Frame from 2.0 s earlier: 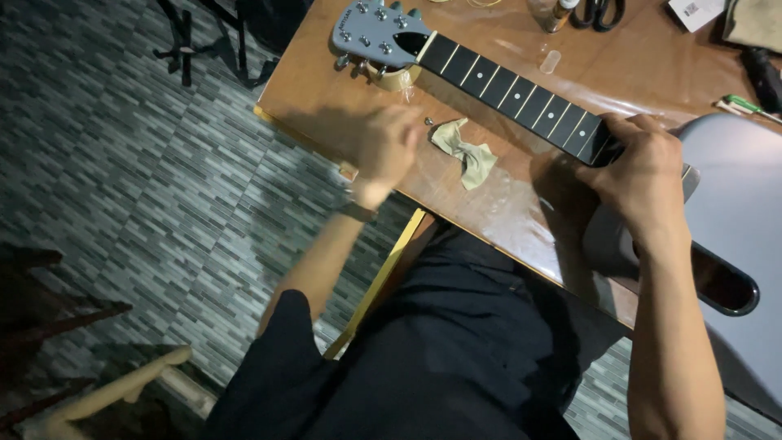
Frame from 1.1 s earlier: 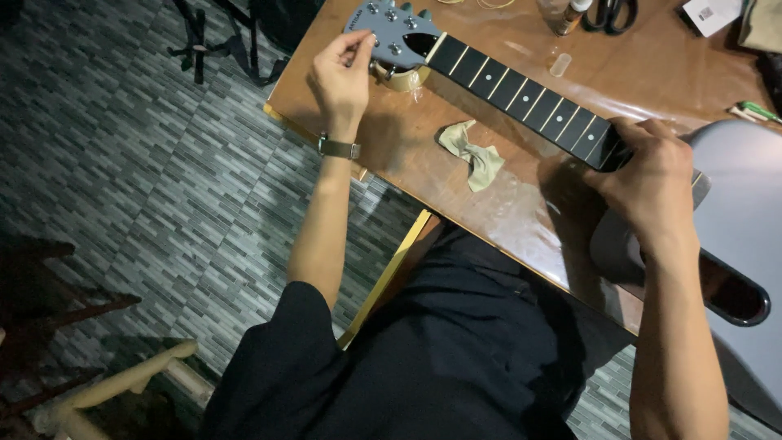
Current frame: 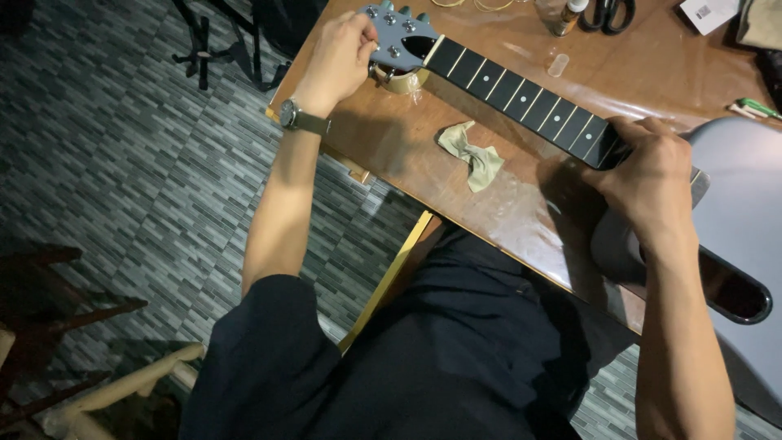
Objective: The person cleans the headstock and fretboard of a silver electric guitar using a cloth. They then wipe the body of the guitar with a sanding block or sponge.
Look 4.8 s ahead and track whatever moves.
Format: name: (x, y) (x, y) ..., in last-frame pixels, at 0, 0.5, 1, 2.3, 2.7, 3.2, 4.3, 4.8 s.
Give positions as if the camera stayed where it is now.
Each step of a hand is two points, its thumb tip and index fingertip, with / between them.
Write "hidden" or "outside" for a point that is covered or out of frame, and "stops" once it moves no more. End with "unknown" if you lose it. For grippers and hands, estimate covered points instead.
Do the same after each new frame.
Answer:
silver-gray guitar: (696, 185) (715, 190) (718, 188) (658, 163) (645, 168) (640, 166) (640, 166) (622, 192)
small pale yellow cloth: (470, 155) (470, 155) (470, 155) (470, 155) (470, 155) (455, 140) (654, 156) (645, 128)
left hand: (371, 42)/(372, 43) (336, 59)/(337, 57) (363, 43)/(364, 46) (346, 37)/(350, 42) (323, 34)/(329, 49) (459, 143)/(434, 126) (615, 129)/(600, 109) (706, 245)/(718, 158)
right hand: (585, 172)/(600, 138) (591, 171)/(616, 127) (588, 171)/(624, 116) (553, 151)/(567, 104) (623, 208)/(660, 181) (464, 177)/(472, 161) (732, 153)/(752, 146) outside

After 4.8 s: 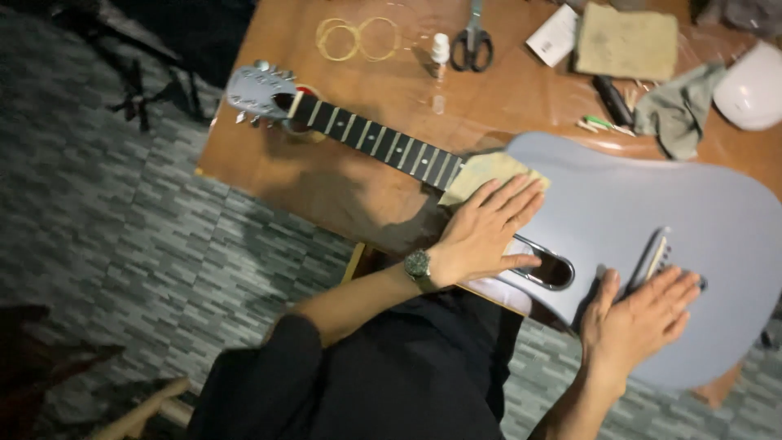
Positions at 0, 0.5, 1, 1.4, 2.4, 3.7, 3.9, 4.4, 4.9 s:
small pale yellow cloth: (486, 176) (324, 126) (303, 94) (278, 93) (291, 78) (278, 77) (261, 75) (241, 72) (242, 64)
left hand: (541, 263)/(543, 192) (412, 166)/(369, 112) (365, 132)/(310, 101) (317, 99)/(275, 96) (288, 100)/(293, 94) (330, 106)/(283, 90) (326, 80)/(274, 88) (248, 82)/(248, 78) (242, 71)/(247, 71)
right hand: (613, 273)/(679, 270) (612, 273)/(678, 273) (617, 272)/(682, 273) (614, 272)/(679, 273) (616, 274)/(679, 275) (617, 273)/(680, 274) (621, 276)/(683, 275) (401, 184)/(406, 139) (376, 160)/(374, 118)

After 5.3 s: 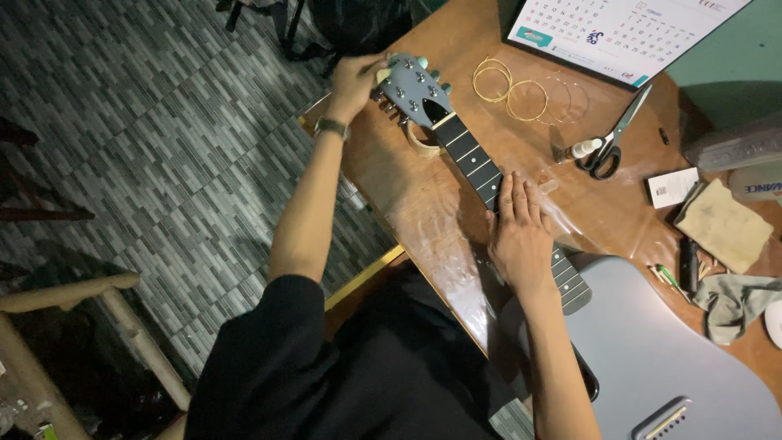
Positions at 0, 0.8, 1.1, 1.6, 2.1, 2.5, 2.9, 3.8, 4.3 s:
small pale yellow cloth: (382, 75) (392, 56) (413, 53) (375, 63) (393, 89) (418, 100) (451, 98) (426, 56) (406, 52)
left hand: (387, 63)/(391, 52) (379, 74)/(391, 56) (408, 48)/(411, 59) (390, 98)/(388, 72) (430, 130)/(411, 99) (447, 153)/(434, 116) (455, 126)/(460, 105) (425, 49)/(420, 50) (408, 46)/(413, 43)

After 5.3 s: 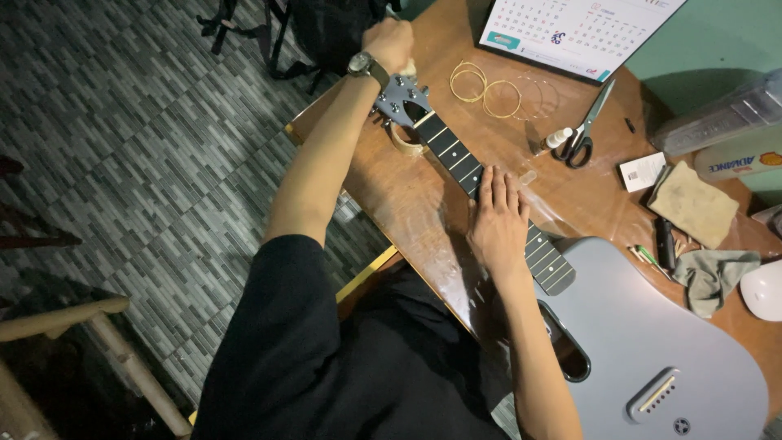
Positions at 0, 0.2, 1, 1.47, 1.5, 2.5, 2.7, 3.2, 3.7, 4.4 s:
small pale yellow cloth: (407, 70) (408, 70) hidden hidden hidden (435, 103) (427, 136) (432, 136) (407, 131) (406, 118)
left hand: (402, 55)/(406, 56) (405, 61)/(402, 57) (439, 113)/(434, 89) (428, 100)/(437, 109) (426, 102)/(437, 110) (420, 123)/(429, 116) (417, 154)/(428, 149) (423, 154)/(435, 126) (409, 111)/(413, 115) (400, 130)/(403, 117)
right hand: (470, 200)/(490, 168) (470, 201)/(490, 168) (470, 200)/(489, 167) (471, 198)/(490, 167) (471, 198)/(490, 167) (471, 201)/(490, 168) (470, 201)/(489, 168) (470, 201)/(489, 167) (472, 203)/(491, 168) (491, 234)/(509, 198)

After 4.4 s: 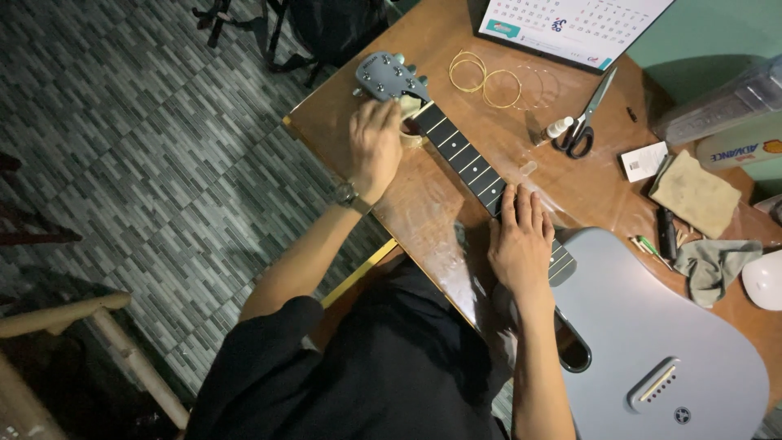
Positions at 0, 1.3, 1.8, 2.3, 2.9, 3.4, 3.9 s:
small pale yellow cloth: (406, 108) (401, 143) (424, 153) (360, 102) (360, 75) (377, 94) (394, 103)
left hand: (400, 120)/(403, 106) (429, 154)/(430, 142) (418, 135)/(413, 132) (341, 94)/(344, 101) (359, 83)/(368, 82) (385, 99)/(389, 97) (396, 110)/(399, 106)

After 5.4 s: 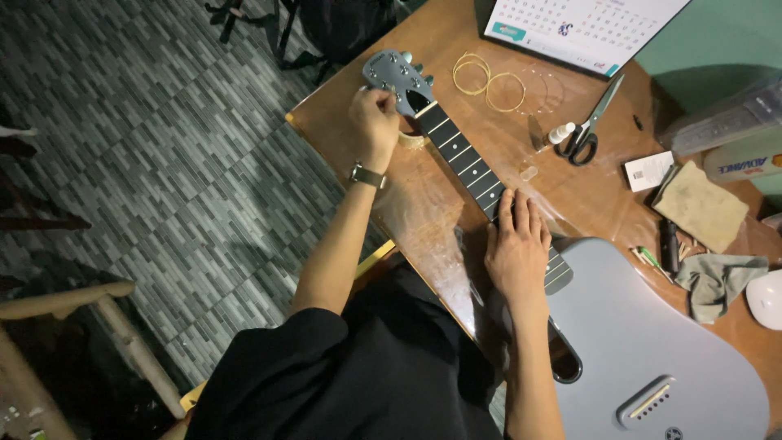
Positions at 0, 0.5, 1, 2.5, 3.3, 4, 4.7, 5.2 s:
small pale yellow cloth: (382, 93) (393, 98) (388, 89) (367, 53) (403, 55) (403, 54) (407, 56) (410, 57)
left hand: (391, 98)/(391, 100) (398, 107)/(398, 105) (389, 96)/(388, 97) (362, 59)/(367, 58) (399, 48)/(395, 53) (410, 53)/(390, 63) (441, 81)/(434, 90) (397, 33)/(401, 24)

